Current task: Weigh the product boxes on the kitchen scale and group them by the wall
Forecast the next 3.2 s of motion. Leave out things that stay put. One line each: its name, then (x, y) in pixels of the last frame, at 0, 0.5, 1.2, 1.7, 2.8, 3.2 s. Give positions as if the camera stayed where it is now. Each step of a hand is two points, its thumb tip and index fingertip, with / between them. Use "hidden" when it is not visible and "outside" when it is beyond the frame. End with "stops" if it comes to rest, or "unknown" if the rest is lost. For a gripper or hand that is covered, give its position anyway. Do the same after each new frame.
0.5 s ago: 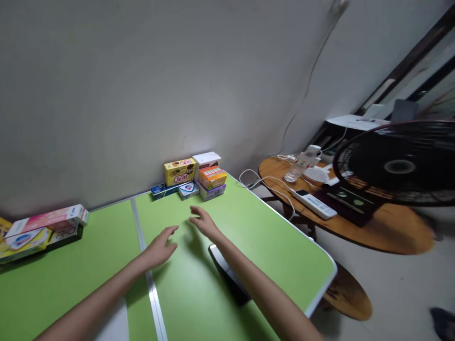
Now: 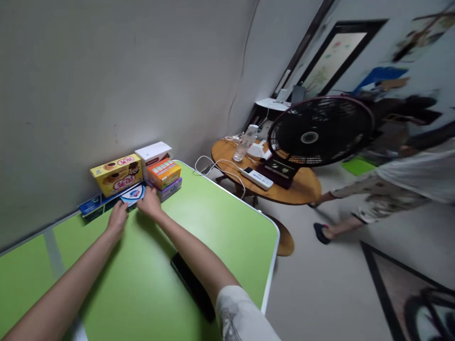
white and blue soap box: (133, 195) (129, 230) outside outside outside outside
right hand: (140, 203)/(144, 191) (139, 239)/(135, 218) outside outside outside outside

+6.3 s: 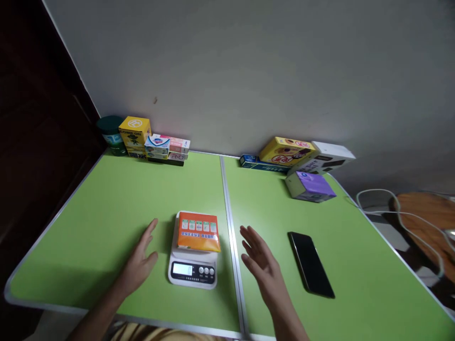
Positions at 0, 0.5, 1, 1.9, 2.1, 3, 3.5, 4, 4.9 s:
orange box: (198, 232) (200, 232) (153, 189) (132, 159) stops
purple tissue pack: (311, 187) (311, 187) (311, 187) (311, 187) (311, 187) (311, 187) (297, 194) (213, 222) (200, 231)
left hand: (158, 253)/(156, 220) (183, 254)/(180, 209) (142, 200)/(138, 174) (126, 162)/(123, 152) (134, 171)/(132, 159) (322, 184)/(305, 182) (308, 179)/(298, 179) unknown
right hand: (242, 251)/(246, 228) (215, 250)/(219, 213) (163, 200)/(166, 172) (140, 167)/(136, 156) (146, 181)/(142, 170) (349, 193)/(347, 190) (325, 199)/(313, 198) (242, 250)/(238, 228) (239, 256)/(233, 240)

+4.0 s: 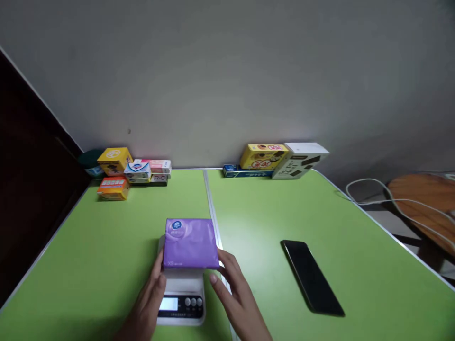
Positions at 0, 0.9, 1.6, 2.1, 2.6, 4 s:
purple tissue pack: (191, 244) (177, 256) (172, 249) (174, 255) (174, 251) (109, 179)
right hand: (213, 273)/(211, 248) (212, 281)/(212, 262) (186, 272)/(196, 248) (208, 267)/(211, 251) (190, 273)/(194, 252) (117, 191)/(118, 182)

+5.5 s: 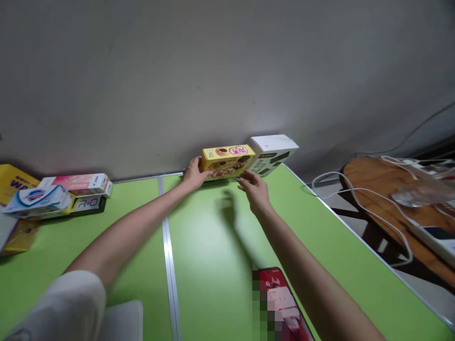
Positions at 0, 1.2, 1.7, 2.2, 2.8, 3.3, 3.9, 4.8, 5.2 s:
yellow cream puff box: (227, 162) outside outside outside outside outside stops
blue toothpaste box: (209, 177) (209, 177) (209, 177) (209, 177) (209, 177) (209, 177) (209, 177) (146, 258) outside
left hand: (209, 173)/(204, 161) outside outside outside outside outside (179, 256)/(186, 235) (100, 283)/(116, 244) outside
right hand: (235, 179)/(238, 170) outside/(135, 339) outside/(127, 332) outside outside outside (199, 240)/(193, 232) (172, 274)/(164, 245) outside/(115, 333)

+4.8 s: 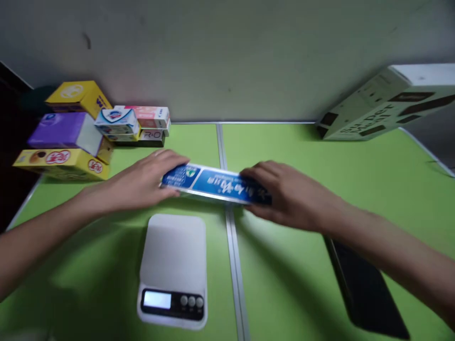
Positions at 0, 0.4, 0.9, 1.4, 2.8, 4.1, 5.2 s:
blue toothpaste box: (215, 185) (172, 244) (177, 244) (177, 247) (70, 195) stops
white snack box with chocolate pictures: (387, 102) (387, 102) (387, 102) (387, 102) (387, 102) (443, 90) (152, 281)
left hand: (180, 190)/(191, 162) (122, 267)/(138, 229) (95, 266)/(101, 218) (120, 264)/(134, 227) (38, 206)/(30, 184) (415, 101)/(451, 78) (89, 334)/(92, 252)
right hand: (247, 203)/(238, 177) (197, 274)/(190, 231) (231, 283)/(232, 229) (219, 270)/(210, 233) (120, 216)/(128, 196) (427, 110)/(444, 76) outside/(176, 228)

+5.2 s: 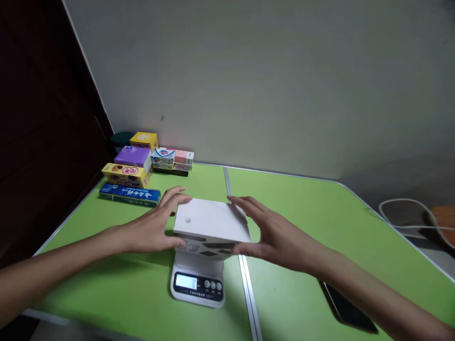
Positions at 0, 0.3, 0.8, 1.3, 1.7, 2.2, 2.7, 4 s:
white snack box with chocolate pictures: (211, 227) (209, 229) (209, 230) (104, 204) (98, 192) (99, 195) (99, 195) (169, 217)
left hand: (184, 244)/(191, 202) (168, 249)/(168, 188) (184, 248)/(185, 195) (84, 211)/(95, 178) (81, 197)/(92, 172) (91, 219)/(82, 187) outside/(180, 316) (129, 264)/(131, 210)
right hand: (230, 248)/(226, 199) (246, 261)/(239, 201) (230, 244)/(227, 204) (119, 215)/(125, 183) (108, 203)/(115, 177) (135, 215)/(136, 196) outside (190, 235)/(194, 197)

